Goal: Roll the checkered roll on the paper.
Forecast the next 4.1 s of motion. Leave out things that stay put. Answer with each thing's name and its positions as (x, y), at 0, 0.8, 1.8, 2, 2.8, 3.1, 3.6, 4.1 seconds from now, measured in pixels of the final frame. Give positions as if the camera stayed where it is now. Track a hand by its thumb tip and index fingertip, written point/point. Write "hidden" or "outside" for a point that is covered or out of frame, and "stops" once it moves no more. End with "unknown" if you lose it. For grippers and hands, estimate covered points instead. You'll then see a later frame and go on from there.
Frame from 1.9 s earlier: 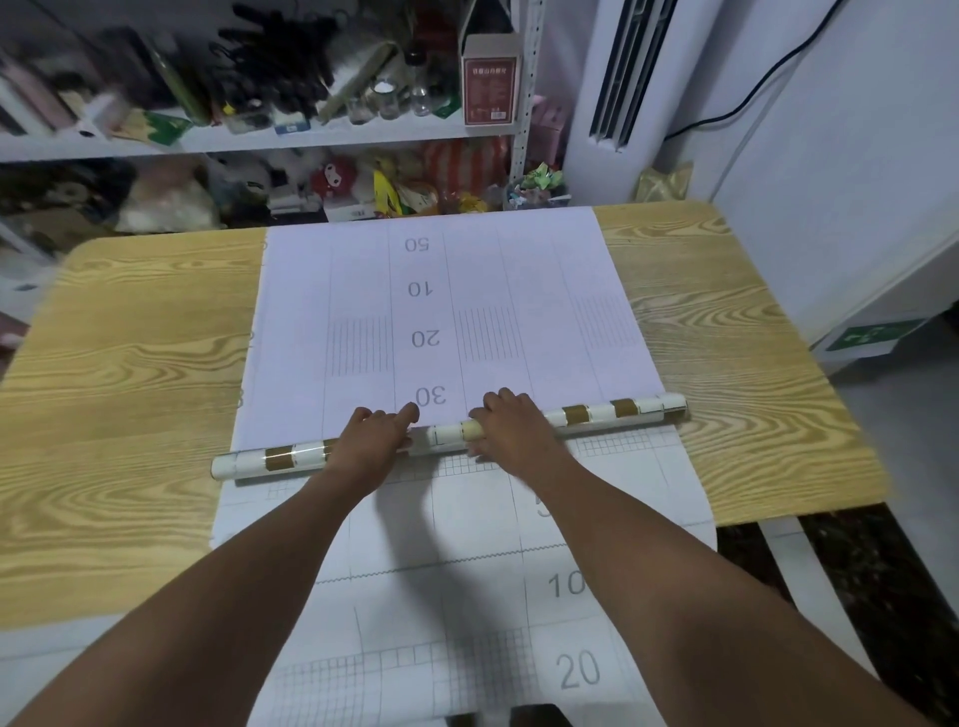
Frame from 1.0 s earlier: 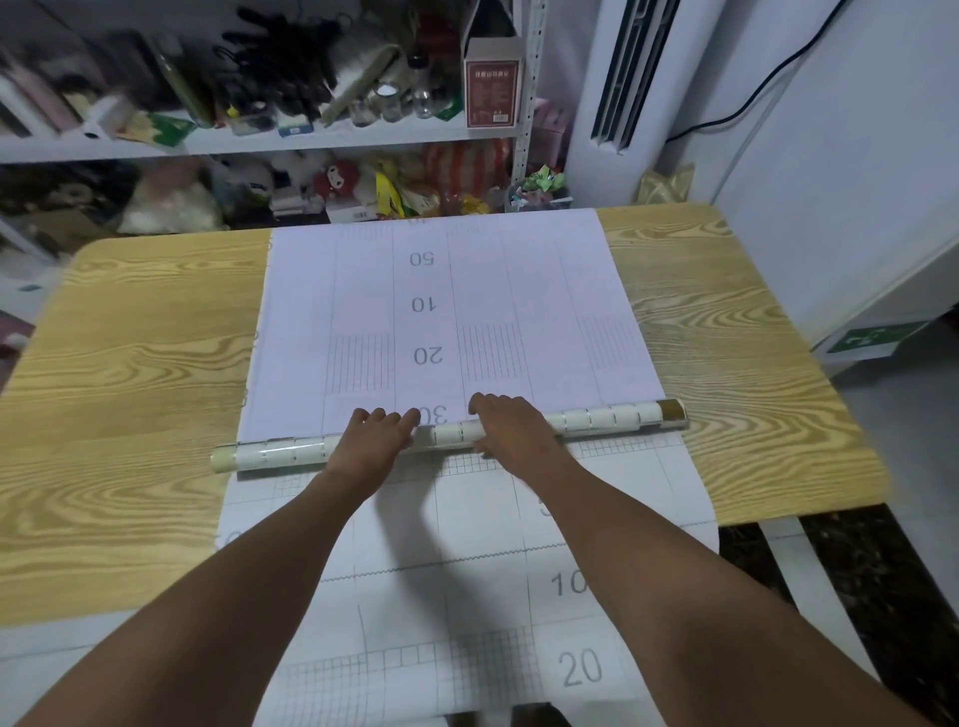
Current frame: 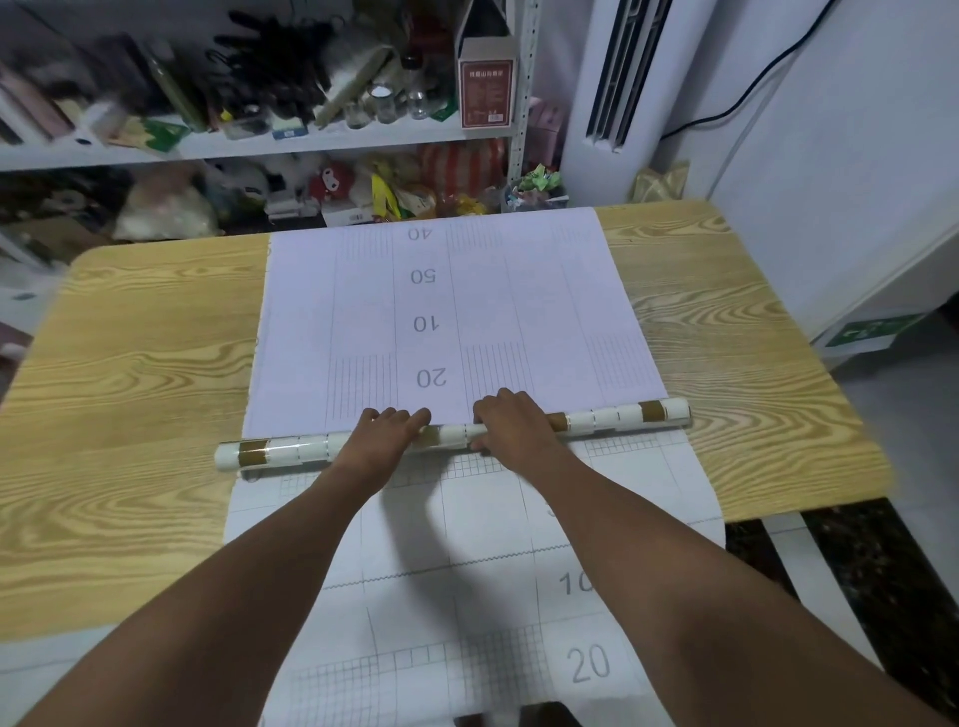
left hand: (382, 442)/(421, 421) (398, 428)/(417, 417) (401, 423)/(417, 404) (399, 435)/(417, 415) (393, 432)/(424, 421) (423, 447)/(422, 415) (414, 439)/(415, 422) (420, 446)/(416, 421)
right hand: (471, 435)/(481, 417) (465, 437)/(477, 407) (470, 434)/(469, 403) (477, 424)/(482, 397) (484, 440)/(487, 410) (483, 432)/(479, 412) (467, 439)/(481, 411) (494, 427)/(492, 416)

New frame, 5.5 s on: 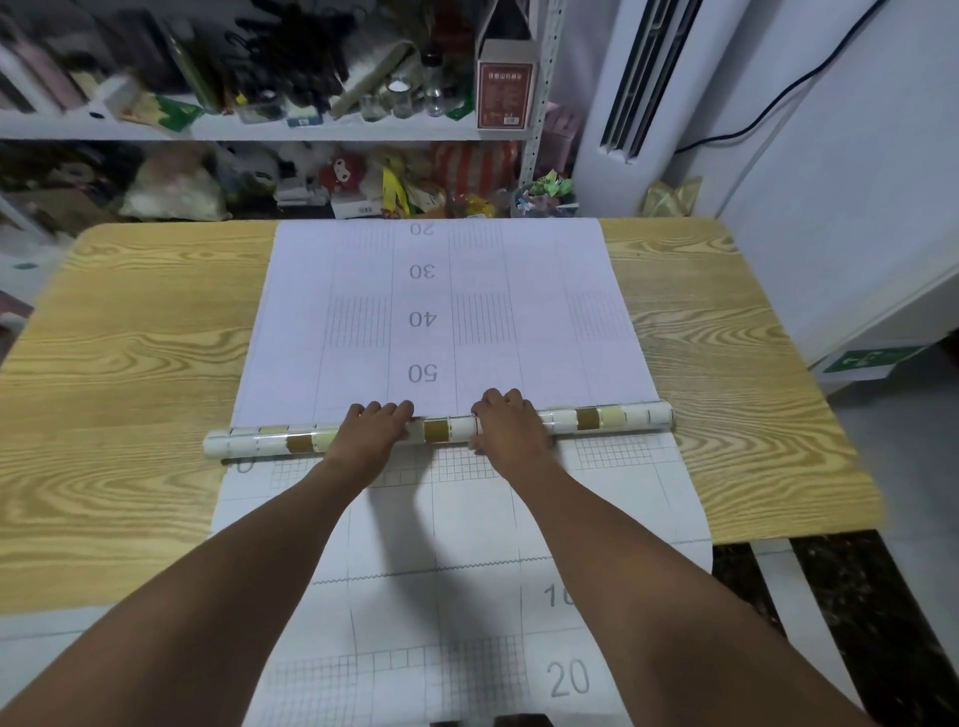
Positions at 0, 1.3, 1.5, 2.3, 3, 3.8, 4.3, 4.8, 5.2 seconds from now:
left hand: (396, 424)/(407, 409) (406, 446)/(408, 412) (393, 456)/(404, 411) (405, 438)/(408, 404) (390, 443)/(408, 409) (387, 436)/(407, 418) (397, 445)/(408, 416) (379, 429)/(411, 415) (405, 454)/(410, 408)
right hand: (469, 435)/(478, 409) (476, 431)/(476, 418) (479, 431)/(473, 417) (469, 419)/(471, 408) (465, 439)/(466, 407) (482, 444)/(476, 402) (494, 439)/(480, 418) (485, 432)/(483, 413) (485, 429)/(480, 408)

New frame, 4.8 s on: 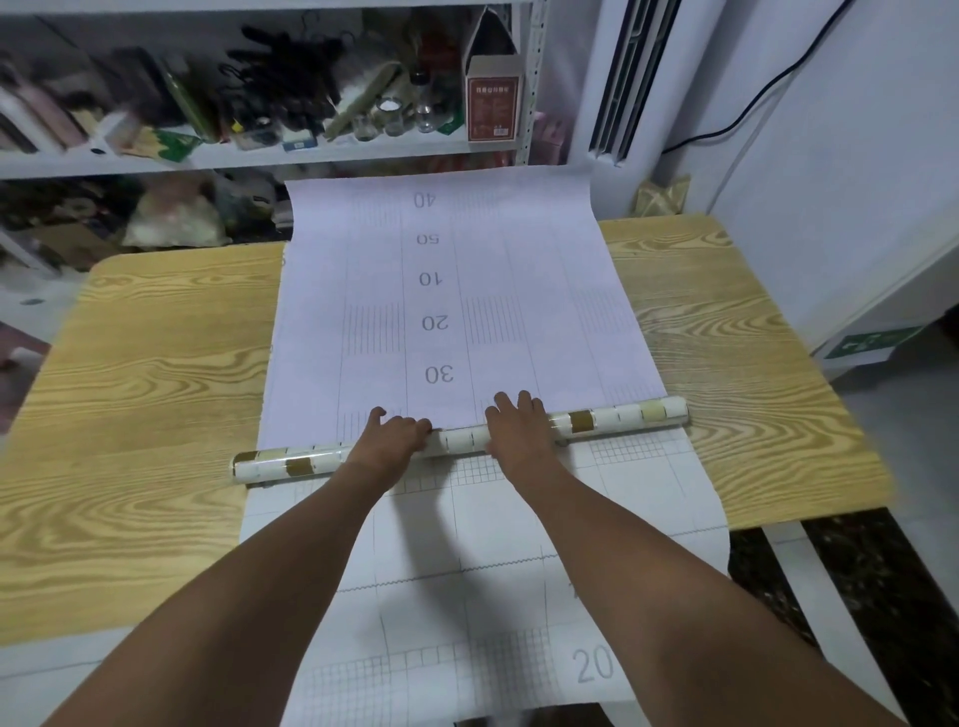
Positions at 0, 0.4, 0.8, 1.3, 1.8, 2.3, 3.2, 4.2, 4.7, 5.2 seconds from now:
left hand: (396, 437)/(426, 421) (423, 460)/(424, 414) (409, 447)/(411, 429) (393, 444)/(408, 432) (416, 444)/(414, 407) (418, 447)/(411, 425) (401, 439)/(416, 399) (400, 450)/(414, 417) (406, 440)/(412, 414) (410, 456)/(415, 414)
right hand: (499, 434)/(496, 415) (499, 431)/(493, 410) (481, 448)/(486, 421) (491, 426)/(493, 421) (475, 441)/(487, 406) (504, 435)/(491, 416) (493, 435)/(487, 416) (472, 426)/(479, 413) (467, 439)/(472, 409) (483, 423)/(477, 410)

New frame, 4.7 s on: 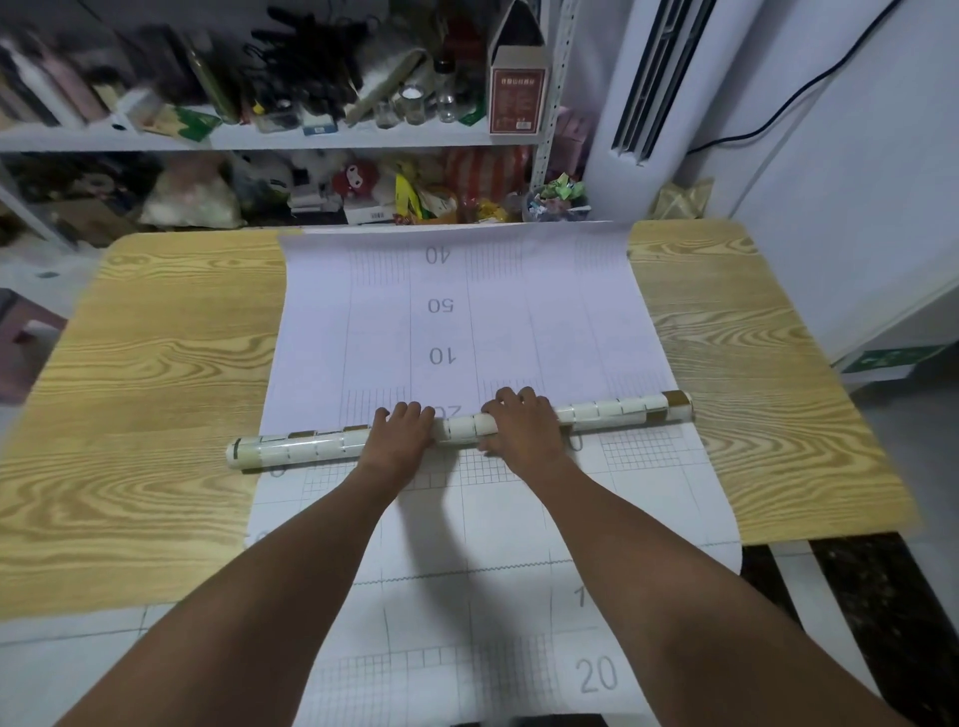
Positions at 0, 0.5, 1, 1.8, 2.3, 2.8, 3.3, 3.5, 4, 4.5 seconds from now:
left hand: (418, 436)/(425, 410) (421, 452)/(428, 409) (415, 427)/(425, 411) (423, 443)/(421, 417) (410, 432)/(425, 409) (415, 450)/(419, 416) (408, 440)/(426, 416) (406, 447)/(428, 420) (434, 448)/(431, 409) (429, 437)/(427, 409)
right hand: (479, 438)/(486, 408) (496, 423)/(491, 410) (484, 443)/(488, 397) (503, 426)/(498, 412) (487, 442)/(498, 403) (489, 426)/(497, 413) (486, 446)/(503, 416) (489, 442)/(497, 411) (496, 426)/(498, 413) (483, 437)/(497, 415)

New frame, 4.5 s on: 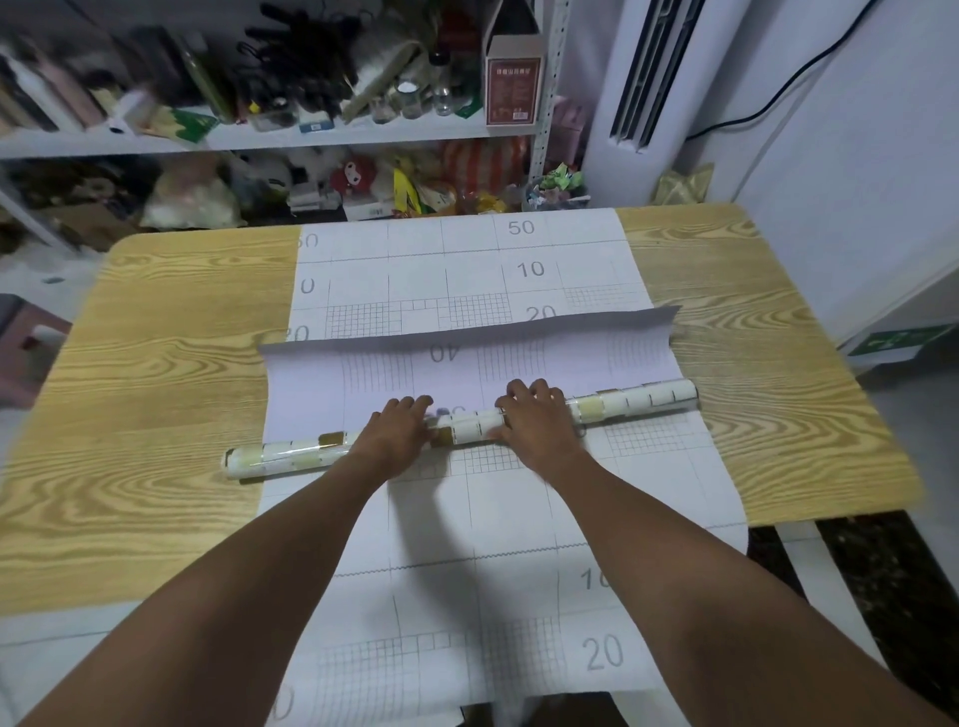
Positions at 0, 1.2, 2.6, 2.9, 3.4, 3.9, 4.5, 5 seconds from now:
checkered paper roll: (462, 429) (461, 408) (456, 381) (455, 368) (451, 352) (437, 350) (476, 377) (455, 368)
left hand: (433, 427)/(431, 399) (435, 422)/(422, 388) (403, 395)/(412, 371) (415, 376)/(413, 349) (430, 364)/(428, 337) (411, 358)/(420, 341) (439, 401)/(446, 369) (415, 399)/(422, 359)
right hand: (486, 426)/(500, 403) (501, 401)/(498, 383) (501, 392)/(497, 361) (486, 371)/(496, 349) (478, 353)/(492, 322) (485, 429)/(493, 385) (493, 498)/(502, 438) (518, 464)/(496, 434)

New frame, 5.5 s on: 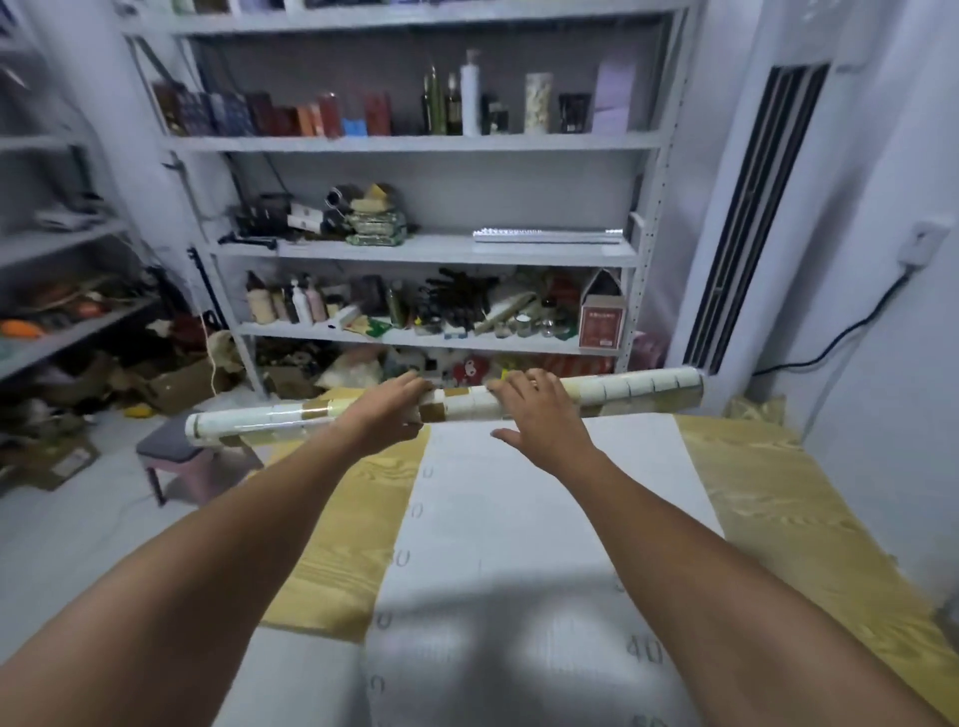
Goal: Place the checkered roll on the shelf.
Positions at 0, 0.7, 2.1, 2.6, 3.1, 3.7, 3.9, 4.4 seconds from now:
checkered paper roll: (450, 405) (187, 340) (232, 196) (299, 188) (370, 192) (424, 209) (441, 216) (499, 229)
left hand: (415, 427)/(427, 390) (130, 357)/(142, 338) (209, 202)/(220, 189) (281, 193)/(283, 184) (354, 196)/(361, 189) (410, 213)/(419, 207) (428, 218)/(435, 212) (472, 231)/(484, 223)
right hand: (496, 444)/(500, 393) (211, 352)/(223, 324) (239, 205)/(256, 193) (303, 197)/(320, 186) (372, 198)/(387, 191) (425, 214)/(438, 209) (445, 222)/(457, 218) (506, 233)/(515, 226)

